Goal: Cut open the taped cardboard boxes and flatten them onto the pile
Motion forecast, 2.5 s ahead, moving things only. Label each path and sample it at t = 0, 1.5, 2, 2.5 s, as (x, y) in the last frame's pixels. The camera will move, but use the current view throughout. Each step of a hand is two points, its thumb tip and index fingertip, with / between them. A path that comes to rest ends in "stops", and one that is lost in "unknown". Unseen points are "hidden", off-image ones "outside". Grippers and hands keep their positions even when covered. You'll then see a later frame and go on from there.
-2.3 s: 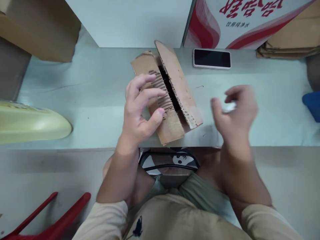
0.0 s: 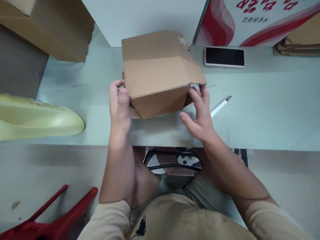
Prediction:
small brown cardboard box: (160, 73) (179, 72) (177, 68) (178, 71)
left hand: (122, 90)/(127, 86) (159, 103)/(133, 70) (159, 93)/(134, 74) (142, 92)/(134, 79)
right hand: (180, 113)/(183, 89) (198, 103)/(198, 96) (200, 97)/(209, 87) (225, 87)/(213, 94)

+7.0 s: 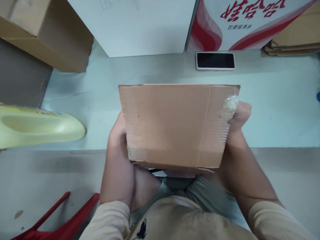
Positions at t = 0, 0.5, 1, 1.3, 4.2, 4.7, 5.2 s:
small brown cardboard box: hidden (167, 117) (147, 75) (152, 77) (300, 21) stops

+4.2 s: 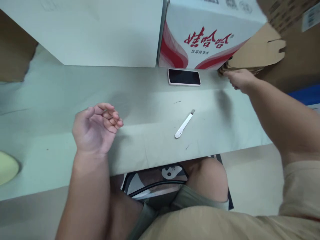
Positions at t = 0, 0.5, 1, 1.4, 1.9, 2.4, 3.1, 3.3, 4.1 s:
small brown cardboard box: hidden hidden hidden hidden hidden (106, 152) (67, 169) hidden hidden
left hand: (91, 103)/(107, 109) outside/(12, 132) unknown
right hand: (224, 73)/(230, 80) (127, 99)/(141, 101) outside (1, 74)/outside (158, 181)/(150, 166) (163, 205)/(154, 165) unknown

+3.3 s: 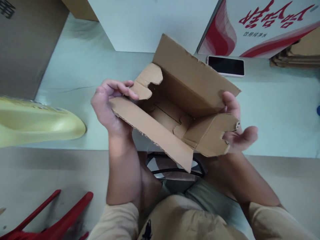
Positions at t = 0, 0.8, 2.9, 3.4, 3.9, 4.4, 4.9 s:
small brown cardboard box: (174, 110) hidden hidden hidden (226, 85) (214, 86) hidden
left hand: (85, 80)/(126, 94) (59, 118)/(113, 85) (138, 88)/(148, 97) (156, 92)/(161, 106) (161, 108)/(159, 111) (181, 118)/(184, 105) (182, 117)/(183, 104)
right hand: (247, 136)/(220, 95) (211, 143)/(201, 114) (188, 127)/(192, 94) (200, 134)/(205, 105) (199, 128)/(192, 115) (198, 127)/(190, 116) (210, 113)/(212, 112)

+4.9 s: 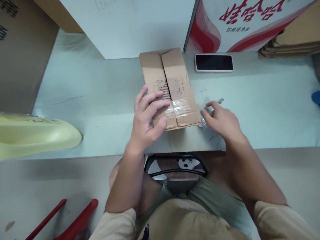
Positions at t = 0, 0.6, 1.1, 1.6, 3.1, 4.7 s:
white utility knife: (210, 111) (209, 110) (234, 105) (230, 130) (212, 139) hidden
left hand: (167, 118)/(170, 106) (167, 118)/(171, 105) (169, 118)/(173, 106) (175, 117)/(178, 106) (174, 117)/(176, 106) (169, 123)/(152, 89)
right hand: (202, 110)/(205, 109) (203, 114)/(203, 113) (223, 105)/(224, 100) (209, 123)/(215, 119) (193, 133)/(199, 133) unknown

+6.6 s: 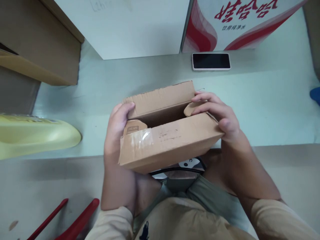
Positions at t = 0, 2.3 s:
small brown cardboard box: (170, 130) (179, 125)
right hand: (223, 123)/(192, 118) (243, 111)/(206, 107)

